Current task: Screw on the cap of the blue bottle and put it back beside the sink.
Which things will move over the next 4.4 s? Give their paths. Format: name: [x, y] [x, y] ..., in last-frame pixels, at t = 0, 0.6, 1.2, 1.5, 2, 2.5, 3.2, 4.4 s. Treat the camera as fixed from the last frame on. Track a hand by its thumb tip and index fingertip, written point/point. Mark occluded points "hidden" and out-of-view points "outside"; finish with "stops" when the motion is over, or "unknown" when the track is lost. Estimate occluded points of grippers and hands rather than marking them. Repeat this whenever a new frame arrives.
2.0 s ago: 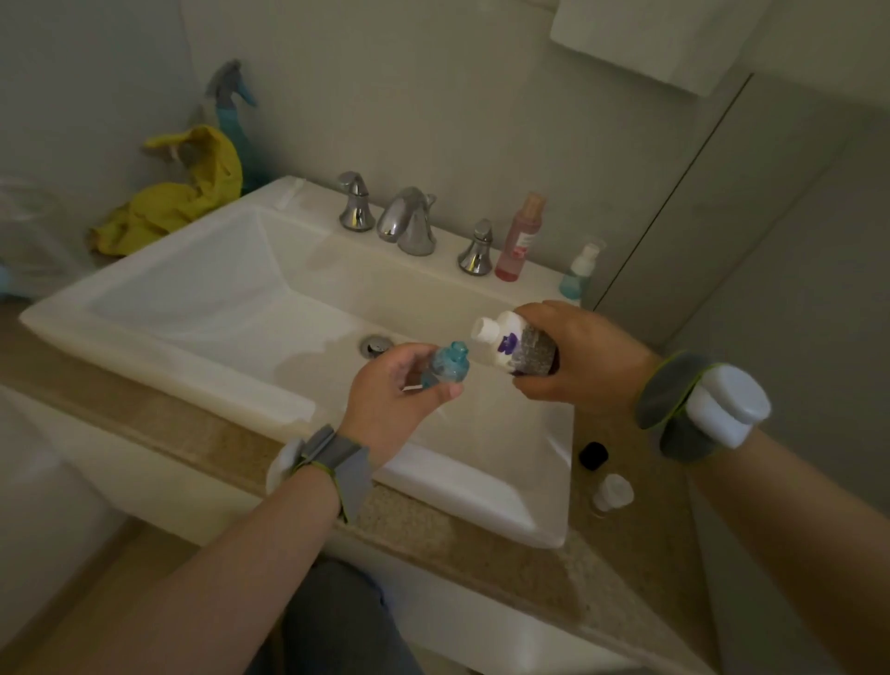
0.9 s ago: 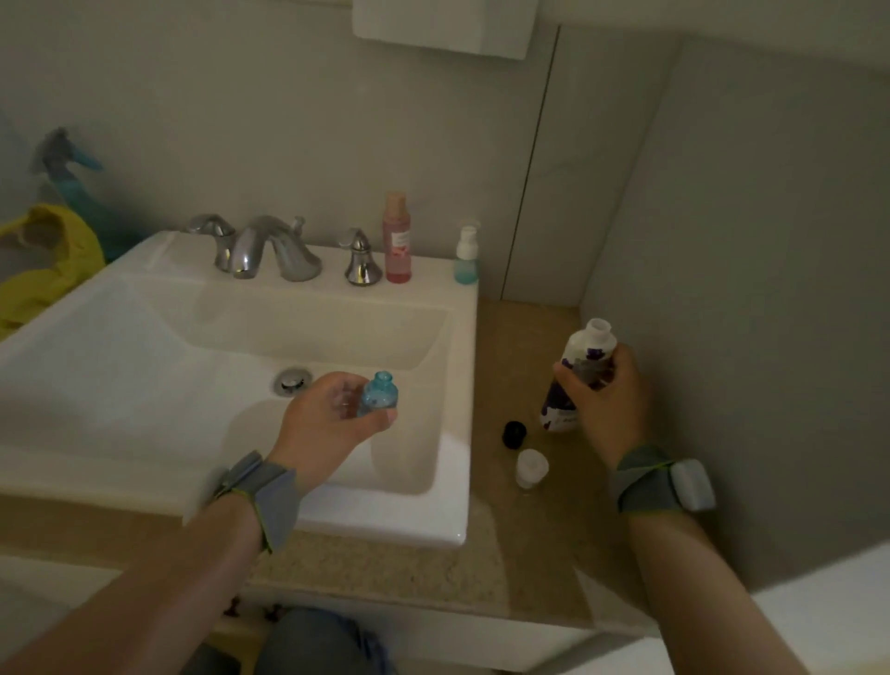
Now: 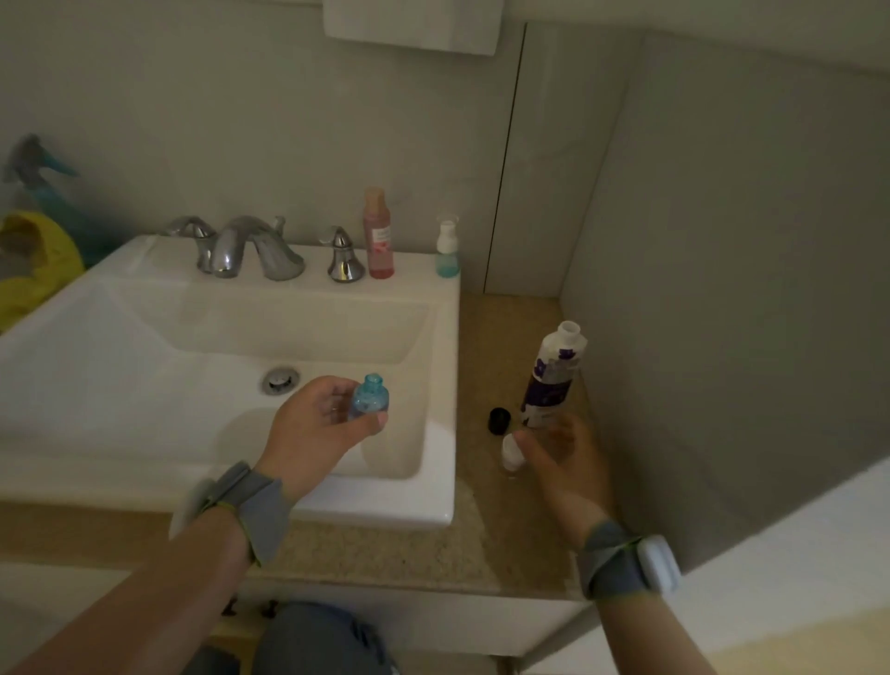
small blue bottle: [367, 399] [365, 406] [320, 399] [313, 405] [321, 403] [319, 410] stops
white pump cap: [513, 452] [516, 440] [402, 386] [358, 367] [337, 358] [330, 371] [329, 378] [328, 385]
left hand: [385, 411]/[368, 391] [383, 419]/[364, 394] [340, 413]/[320, 388] [333, 417]/[314, 394] [337, 415]/[319, 394] [336, 415]/[319, 397] [339, 417]/[321, 401] [340, 421]/[320, 404]
right hand: [515, 429]/[547, 408] [498, 441]/[500, 427] [386, 401]/[395, 357] [354, 375]/[353, 344] [341, 362]/[322, 328] [339, 373]/[306, 346] [335, 377]/[305, 349] [309, 393]/[312, 329]

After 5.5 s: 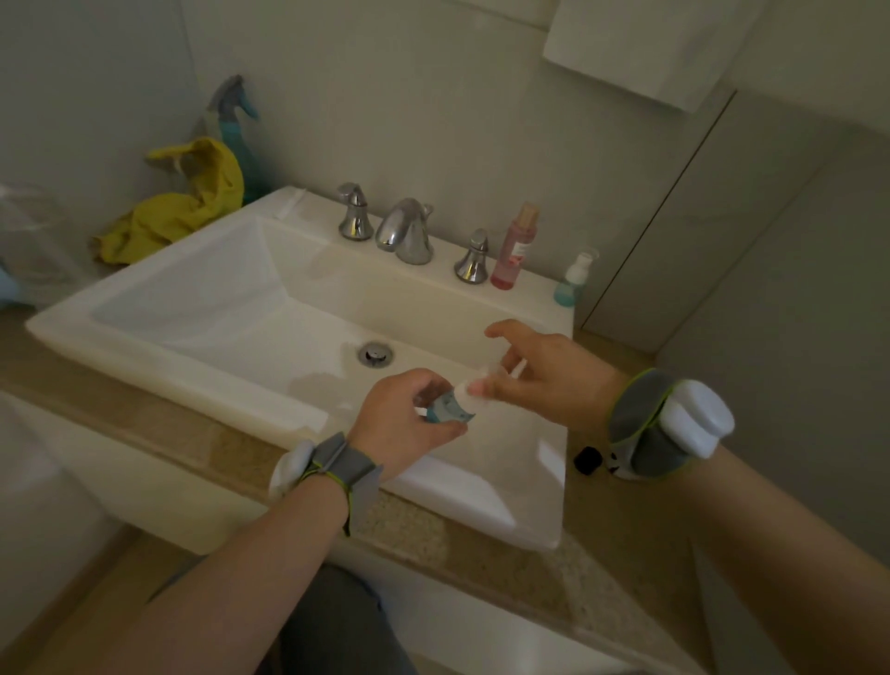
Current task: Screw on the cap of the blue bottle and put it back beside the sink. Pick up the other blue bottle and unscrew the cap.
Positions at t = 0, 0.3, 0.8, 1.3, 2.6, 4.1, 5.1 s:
small blue bottle: [446, 409] [448, 408] [452, 405] [460, 371] [529, 289] hidden [527, 293]
white pump cap: [474, 388] [478, 389] [480, 382] [473, 339] [541, 263] hidden [538, 266]
small blue bottle: [567, 294] [567, 294] [567, 294] [567, 294] [567, 294] [612, 304] [478, 360]
white pump cap: [580, 269] [580, 269] [580, 269] [580, 269] [580, 269] [614, 266] [522, 340]
left hand: [466, 421]/[454, 394] [465, 421]/[455, 398] [468, 415]/[454, 391] [480, 376]/[468, 353] [550, 293]/[521, 280] [626, 278]/[610, 256] [523, 373]/[529, 315]
right hand: [470, 380]/[479, 325] [482, 384]/[473, 360] [479, 360]/[485, 356] [568, 400]/[564, 389] [620, 401]/[618, 386] [669, 388]/[666, 372] [583, 333]/[569, 329]

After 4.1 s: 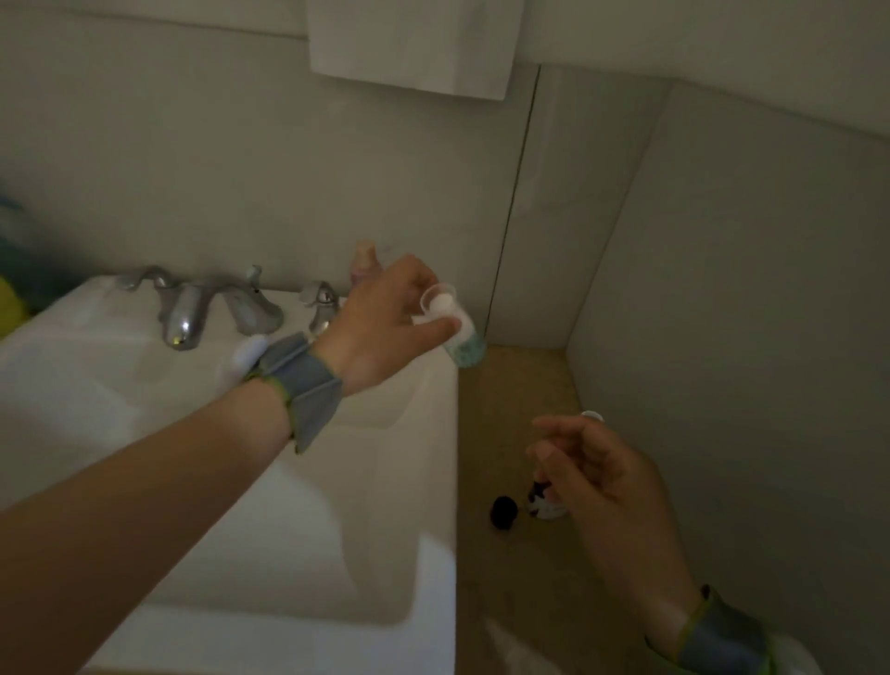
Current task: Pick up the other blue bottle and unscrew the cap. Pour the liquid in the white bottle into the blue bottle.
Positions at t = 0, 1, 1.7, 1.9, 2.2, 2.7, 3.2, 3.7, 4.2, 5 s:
white bottle with purple label: [559, 480] [559, 480] [559, 480] [559, 480] [559, 480] [559, 480] [559, 480] [559, 480] [559, 480] [576, 461]
small blue bottle: [464, 347] [310, 469] [305, 477] [302, 480] [300, 489] [314, 496] [315, 487] [347, 482] [349, 480] [349, 474]
white pump cap: [445, 309] [345, 441] [350, 465] [351, 467] [352, 470] [369, 481] [498, 512] [520, 558] [501, 558] [501, 558]
left hand: [462, 320]/[439, 297] [348, 489]/[351, 403] [341, 516]/[319, 443] [335, 517]/[320, 456] [339, 526]/[315, 458] [342, 536]/[330, 465] [342, 517]/[331, 466] [376, 503]/[367, 475] [373, 502]/[365, 473] [371, 493]/[362, 470]
right hand: [538, 445]/[529, 427] [403, 421]/[393, 414] [350, 458]/[344, 446] [323, 508]/[341, 407] [348, 507]/[354, 415] [361, 452]/[372, 480] [489, 549]/[486, 495] [501, 575]/[515, 551] [535, 527]/[561, 520] [539, 449]/[573, 419]

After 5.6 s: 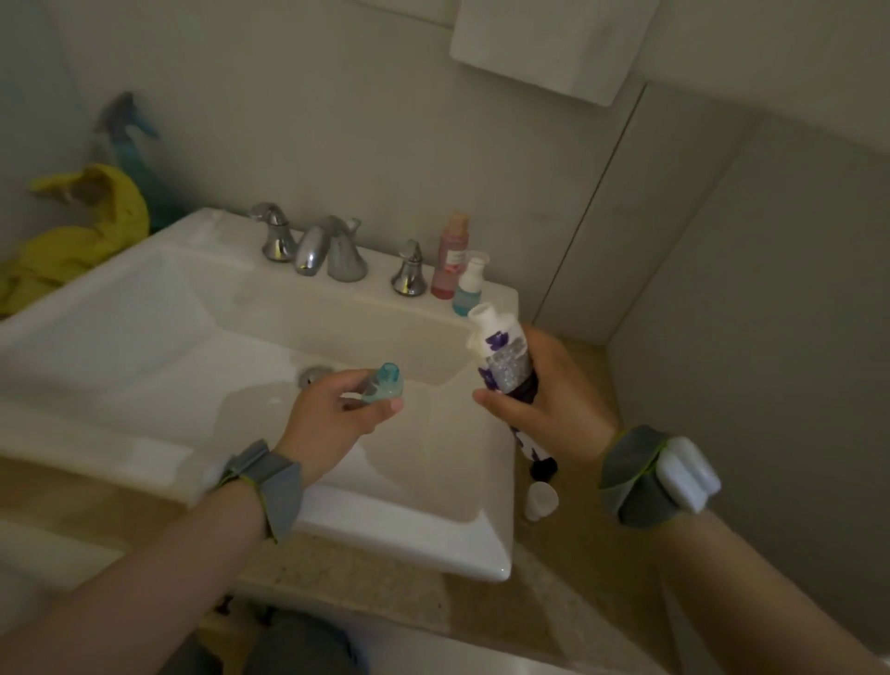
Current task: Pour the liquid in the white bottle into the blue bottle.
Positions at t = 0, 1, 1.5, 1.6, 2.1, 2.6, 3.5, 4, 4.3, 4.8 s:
white bottle with purple label: [512, 379] [464, 382] [471, 377] [471, 375] [474, 372] [476, 369] stops
right hand: [476, 384]/[491, 325] [449, 408]/[438, 343] [461, 400]/[443, 339] [462, 398]/[443, 340] [466, 395]/[445, 338] [468, 391]/[445, 337] [467, 384]/[441, 331] stops

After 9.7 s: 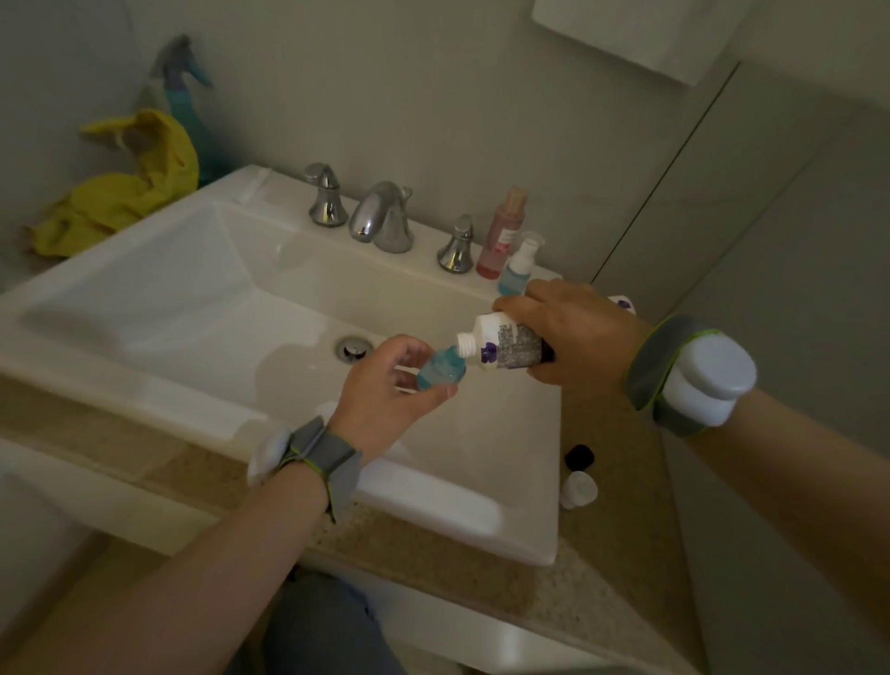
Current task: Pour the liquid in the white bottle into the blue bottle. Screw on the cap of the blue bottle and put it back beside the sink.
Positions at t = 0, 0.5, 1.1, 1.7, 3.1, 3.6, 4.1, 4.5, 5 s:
white bottle with purple label: [534, 337] [534, 337] [534, 340] [535, 342] [624, 393] [673, 455] [656, 464] stops
small blue bottle: [442, 369] [441, 368] [441, 371] [441, 371] [449, 375] [446, 385] stops
left hand: [456, 382]/[437, 359] [455, 383]/[436, 360] [453, 386]/[437, 361] [454, 387]/[437, 362] [458, 388]/[454, 364] [458, 400]/[449, 376] [457, 403]/[445, 377] [471, 408]/[448, 378] [457, 400]/[448, 375]
right hand: [524, 354]/[491, 301] [523, 354]/[491, 301] [522, 356]/[491, 301] [522, 358]/[491, 304] [580, 400]/[605, 347] [637, 447]/[670, 415] [621, 457]/[658, 427] [618, 465]/[662, 433] [580, 511]/[593, 493]

